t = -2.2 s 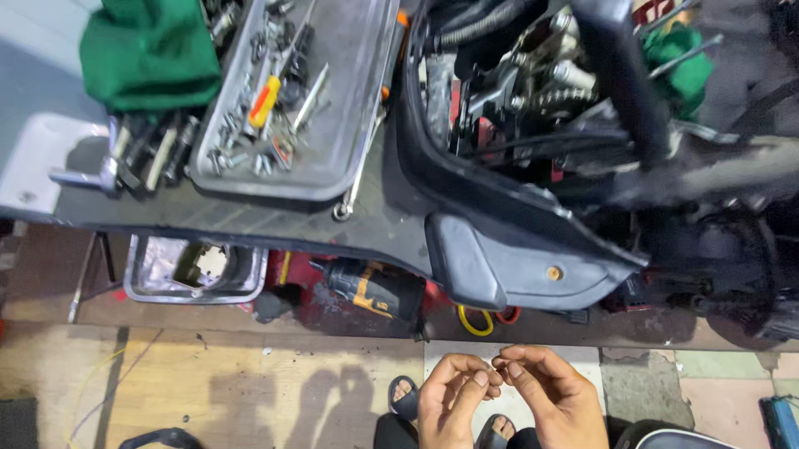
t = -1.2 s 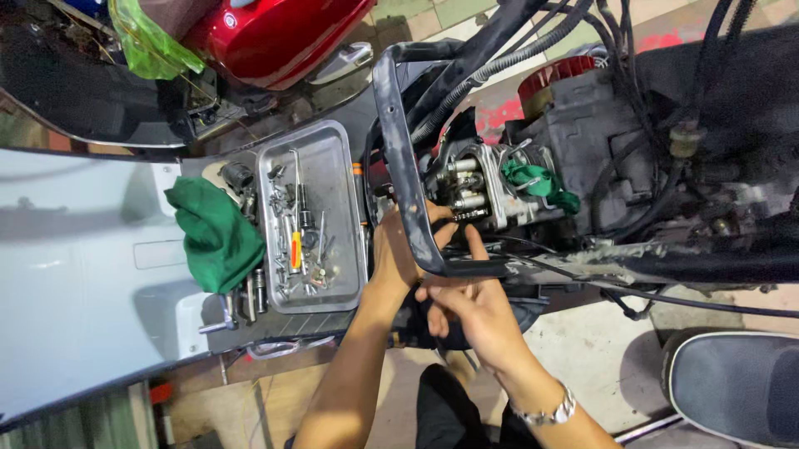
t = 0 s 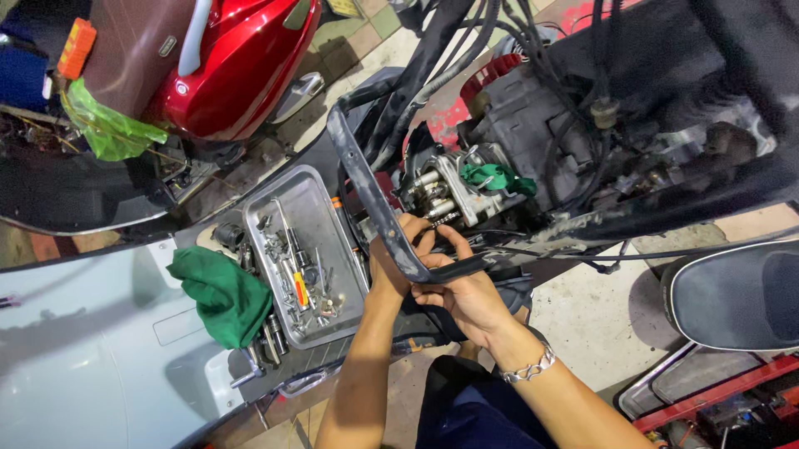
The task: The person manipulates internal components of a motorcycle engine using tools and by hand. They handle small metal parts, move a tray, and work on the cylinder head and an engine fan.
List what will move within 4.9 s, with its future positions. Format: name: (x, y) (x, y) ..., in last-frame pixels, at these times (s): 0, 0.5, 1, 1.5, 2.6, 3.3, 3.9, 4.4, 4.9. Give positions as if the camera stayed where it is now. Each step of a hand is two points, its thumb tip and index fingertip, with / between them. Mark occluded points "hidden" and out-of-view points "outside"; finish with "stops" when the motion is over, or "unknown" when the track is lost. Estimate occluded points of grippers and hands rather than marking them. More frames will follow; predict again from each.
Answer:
red engine cooling fan: (489, 79) (489, 79) (489, 79) (489, 79) (491, 72) (491, 69) (492, 67) (497, 63) (489, 65)
left hand: (431, 232)/(424, 225) (432, 236)/(426, 224) (435, 232)/(428, 222) (432, 233)/(426, 225) (477, 88)/(475, 89) (466, 82)/(470, 80) (464, 81)/(468, 85) (472, 78)/(476, 83) (464, 75)/(467, 71)
right hand: (431, 265)/(442, 228) (421, 269)/(428, 237) (432, 269)/(456, 229) (432, 269)/(449, 231) (437, 265)/(459, 233) (428, 257)/(451, 224) (425, 253)/(447, 221) (425, 254)/(447, 221) (415, 279)/(428, 239)

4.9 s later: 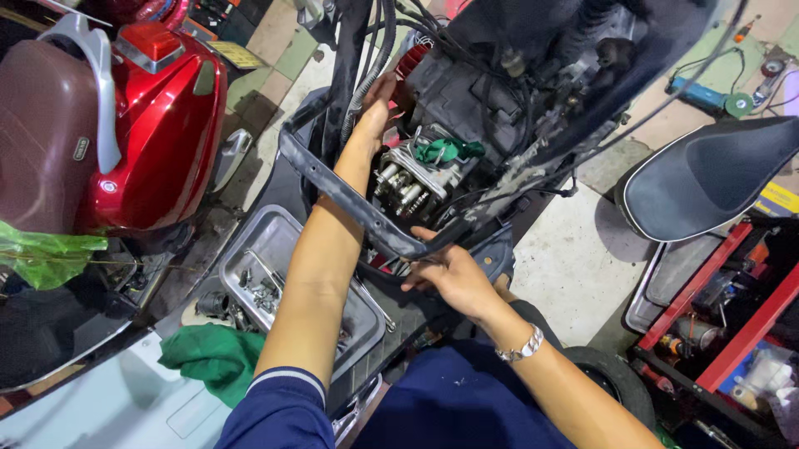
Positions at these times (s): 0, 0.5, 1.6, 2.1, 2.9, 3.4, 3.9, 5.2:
red engine cooling fan: (409, 62) (406, 52) hidden hidden hidden (385, 57) (398, 43) (381, 61)
left hand: (391, 77)/(392, 74) (397, 57)/(395, 75) (383, 180)/(374, 171) unknown
right hand: (416, 267)/(413, 229) (420, 281)/(418, 256) (463, 248)/(444, 211) (447, 236)/(431, 199) (453, 261)/(446, 227) (371, 267)/(369, 245) (356, 242)/(361, 217) (375, 280)/(368, 257)

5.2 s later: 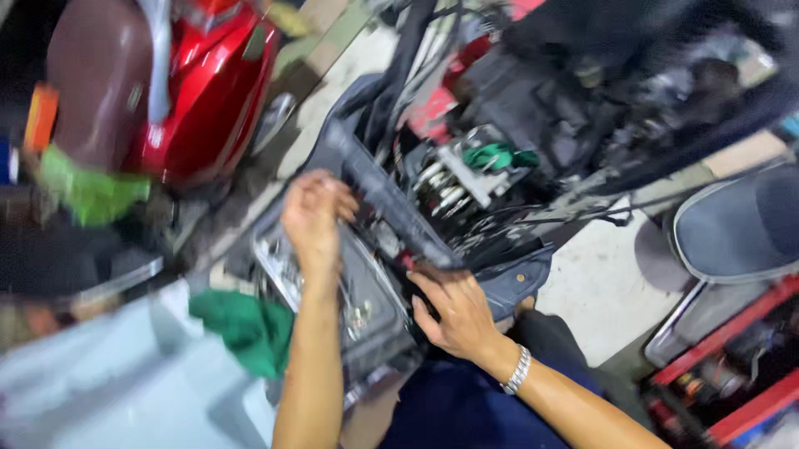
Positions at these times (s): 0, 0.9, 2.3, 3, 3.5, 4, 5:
thin steel rod tool: (351, 284) (351, 284) (332, 282) (437, 229) (437, 229) (429, 235) (444, 219)
small dark bolt: hidden hidden (435, 292) (456, 287) (455, 288) (453, 288) hidden
left hand: (335, 180)/(334, 179) (355, 340)/(349, 336) (329, 301)/(324, 302) (409, 256)/(404, 249) (415, 253)/(407, 242) (398, 258)/(395, 253) (426, 227)/(424, 235)
right hand: (418, 299)/(416, 275) (424, 366)/(415, 345) (415, 294)/(414, 314) (437, 293)/(434, 312) (437, 293)/(434, 309) (434, 294)/(433, 309) (453, 277)/(457, 260)

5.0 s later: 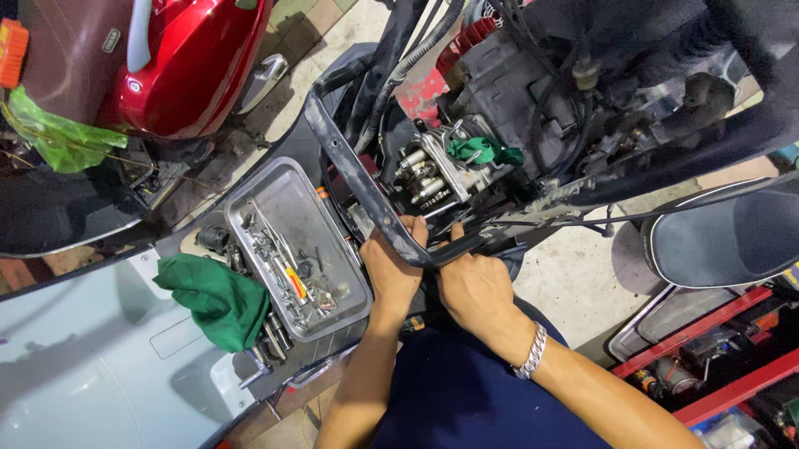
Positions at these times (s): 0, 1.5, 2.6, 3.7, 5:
left hand: (419, 217)/(416, 225) (438, 217)/(434, 220) (295, 291)/(290, 288) (397, 242)/(394, 239) (428, 220)/(413, 207)
right hand: (443, 271)/(448, 254) (449, 276)/(450, 254) (445, 275)/(467, 263) (435, 285)/(441, 259) (440, 287)/(438, 247)

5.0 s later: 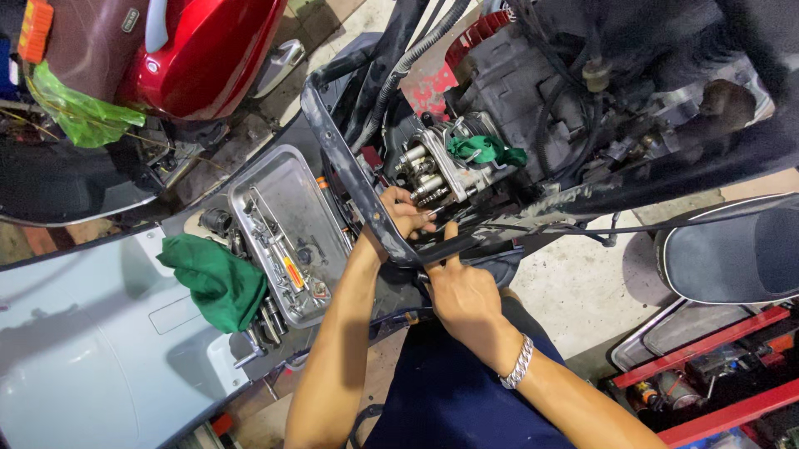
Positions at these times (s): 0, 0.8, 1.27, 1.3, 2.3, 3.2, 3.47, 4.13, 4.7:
left hand: (428, 214)/(414, 200) (403, 236)/(403, 227) (415, 281)/(411, 255) (415, 275)/(409, 251) (425, 211)/(422, 221) (431, 223)/(425, 229) (425, 219)/(426, 239) (423, 227)/(421, 232) (432, 233)/(419, 225)
right hand: (432, 282)/(432, 243) (422, 283)/(423, 251) (421, 228)/(390, 237) (423, 227)/(389, 236) (434, 281)/(446, 224) (430, 278)/(453, 212) stops

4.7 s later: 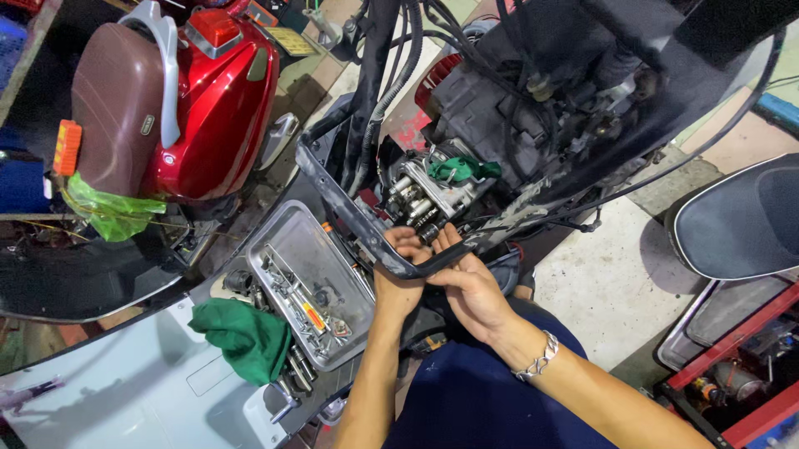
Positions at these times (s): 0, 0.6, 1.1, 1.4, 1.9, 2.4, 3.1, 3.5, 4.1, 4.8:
left hand: (428, 240)/(416, 236) (431, 237)/(415, 229) (425, 230)/(423, 240) (423, 239)/(421, 242) (426, 235)/(414, 233) (424, 234)/(423, 239) (428, 226)/(431, 242) (433, 226)/(435, 239) (413, 251)/(402, 249) (417, 240)/(405, 257)
right hand: (435, 280)/(444, 226) (435, 277)/(442, 221) (434, 280)/(441, 222) (434, 279)/(444, 224) (435, 278)/(442, 222) (434, 279)/(443, 224) (434, 279)/(444, 226) (436, 280)/(443, 225) (428, 286)/(431, 239) (440, 276)/(443, 238)

